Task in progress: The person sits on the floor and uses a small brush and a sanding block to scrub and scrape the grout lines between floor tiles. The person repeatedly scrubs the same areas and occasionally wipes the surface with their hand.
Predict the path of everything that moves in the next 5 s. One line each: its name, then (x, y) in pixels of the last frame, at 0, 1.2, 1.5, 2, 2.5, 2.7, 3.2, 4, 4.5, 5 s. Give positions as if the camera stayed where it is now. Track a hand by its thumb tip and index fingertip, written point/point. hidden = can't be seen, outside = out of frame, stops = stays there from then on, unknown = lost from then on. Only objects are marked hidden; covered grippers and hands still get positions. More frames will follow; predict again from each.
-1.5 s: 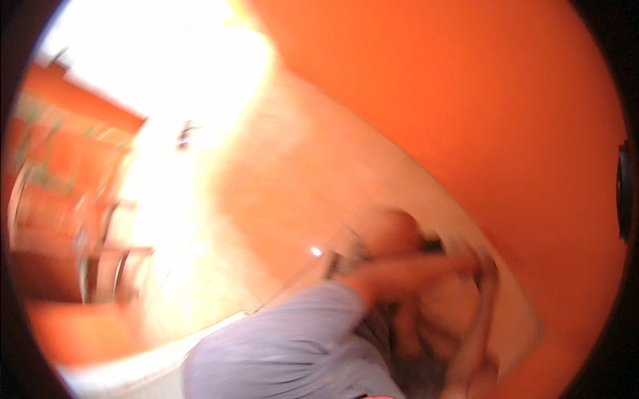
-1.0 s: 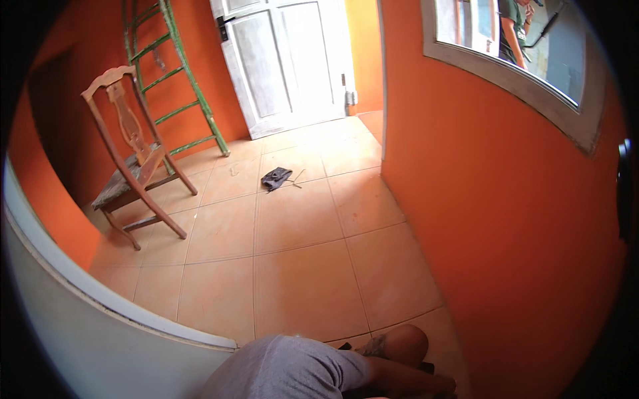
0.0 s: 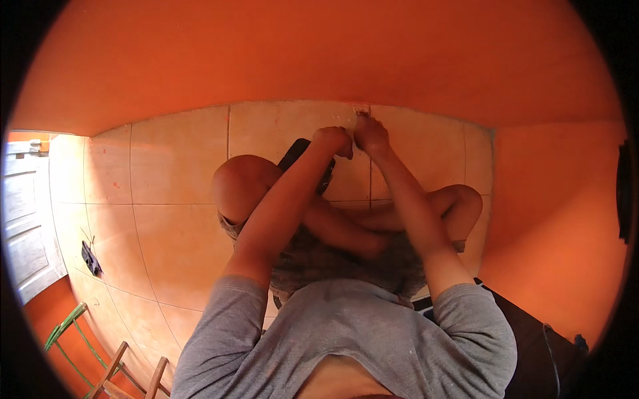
small putty-stained scraper: (359, 116) (367, 110) (356, 111) (357, 115) (354, 149) (360, 178) (358, 142) (353, 166) (357, 192) (383, 165)
left hand: (346, 159)/(338, 142) (350, 163)/(344, 151) (349, 164)/(344, 152) (338, 155)/(336, 145) (320, 132)/(322, 130) (331, 134)/(331, 132) (336, 141)/(330, 136) (334, 143)/(335, 139) (355, 128)/(349, 115) (379, 152)/(370, 152)
right hand: (359, 127)/(359, 122) (373, 120)/(366, 112) (361, 124)/(357, 117) (361, 128)/(359, 122) (361, 157)/(357, 150) (366, 181)/(360, 171) (361, 157)/(358, 148) (353, 174)/(352, 167) (368, 208)/(358, 190) (389, 181)/(392, 159)

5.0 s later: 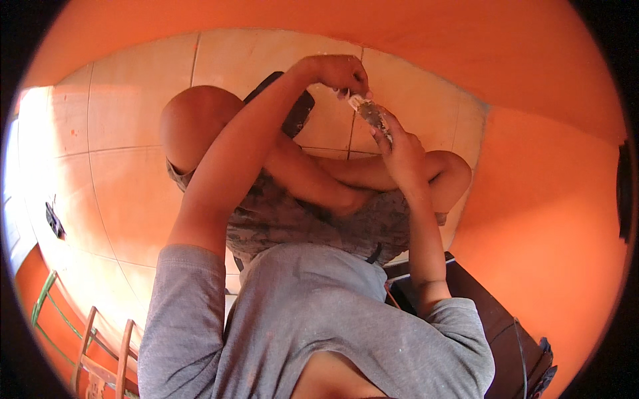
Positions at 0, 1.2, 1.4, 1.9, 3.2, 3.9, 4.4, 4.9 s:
small putty-stained scraper: (370, 114) (330, 146) (342, 148) (323, 148) (318, 147) (334, 143) (332, 129) (336, 118)
left hand: (369, 98)/(357, 98) (337, 73)/(335, 58) (333, 73)/(330, 60) (339, 65)/(338, 58) (327, 90)/(326, 84) (318, 81)/(320, 81) (314, 80)/(318, 80) (315, 79)/(317, 77)
right hand: (375, 132)/(382, 108) (353, 152)/(349, 148) (357, 150)/(352, 149) (346, 148)/(338, 145) (324, 151)/(324, 151) (335, 148)/(335, 151) (333, 150)/(331, 134) (340, 129)/(335, 118)

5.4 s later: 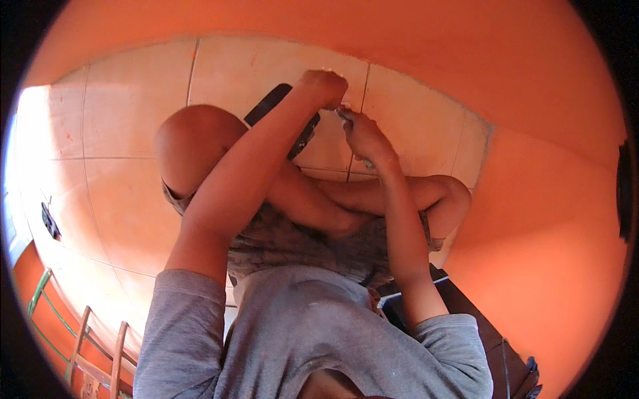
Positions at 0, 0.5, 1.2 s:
small putty-stained scraper: (345, 114) (373, 133) (380, 128)
left hand: (328, 105)/(326, 97) (337, 111)/(337, 97) (355, 148)/(355, 115)
right hand: (346, 129)/(340, 115) (372, 151)/(379, 123) (391, 145)/(382, 130)

